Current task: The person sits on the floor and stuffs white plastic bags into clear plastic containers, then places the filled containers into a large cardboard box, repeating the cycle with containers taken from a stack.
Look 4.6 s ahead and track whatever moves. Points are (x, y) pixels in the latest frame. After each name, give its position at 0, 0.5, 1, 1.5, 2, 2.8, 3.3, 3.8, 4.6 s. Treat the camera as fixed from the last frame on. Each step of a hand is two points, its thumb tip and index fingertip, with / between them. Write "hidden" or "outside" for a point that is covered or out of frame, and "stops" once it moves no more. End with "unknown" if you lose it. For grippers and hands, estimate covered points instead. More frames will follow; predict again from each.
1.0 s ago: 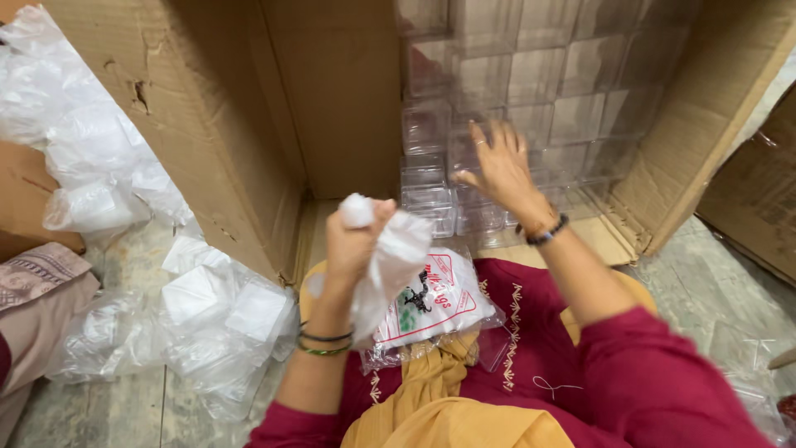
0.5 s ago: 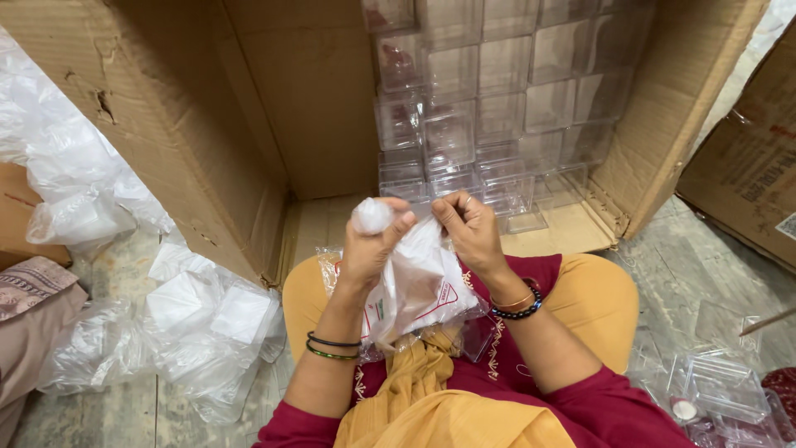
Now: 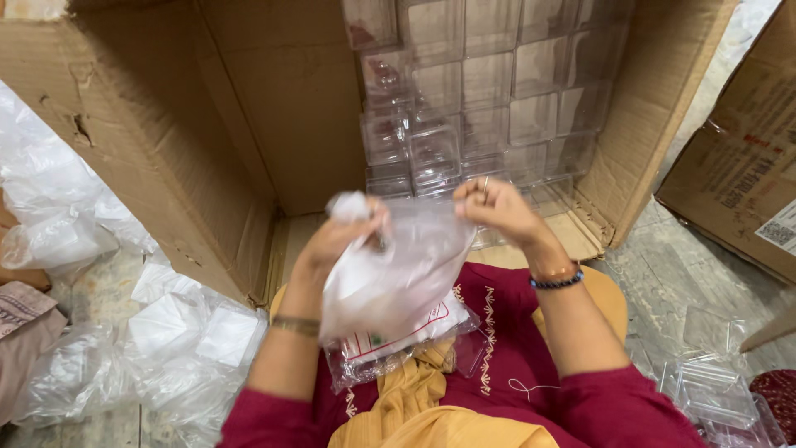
thin white plastic bag: (396, 268) (408, 206) (356, 346) (186, 354) (175, 341) stops
thin white plastic bag: hidden hidden hidden hidden (302, 280) (415, 271) (423, 266) (430, 272) (406, 235)
clear plastic container: hidden (404, 122) (387, 134) (390, 125) (390, 128) (390, 128) (390, 128) (390, 128) hidden
left hand: (375, 209)/(383, 209) (395, 174)/(397, 165) (323, 328)/(344, 325) (155, 316)/(162, 350) (287, 239)/(292, 237) (419, 214)/(416, 221) (421, 218)/(414, 235) (424, 228)/(426, 238) (395, 179)/(399, 180)
right hand: (461, 198)/(457, 190) (455, 151)/(454, 172) (342, 255)/(349, 256) (387, 153)/(375, 106) (454, 158)/(455, 120) (447, 204)/(443, 214) (448, 215)/(444, 224) (458, 212)/(454, 227) (458, 180)/(454, 179)

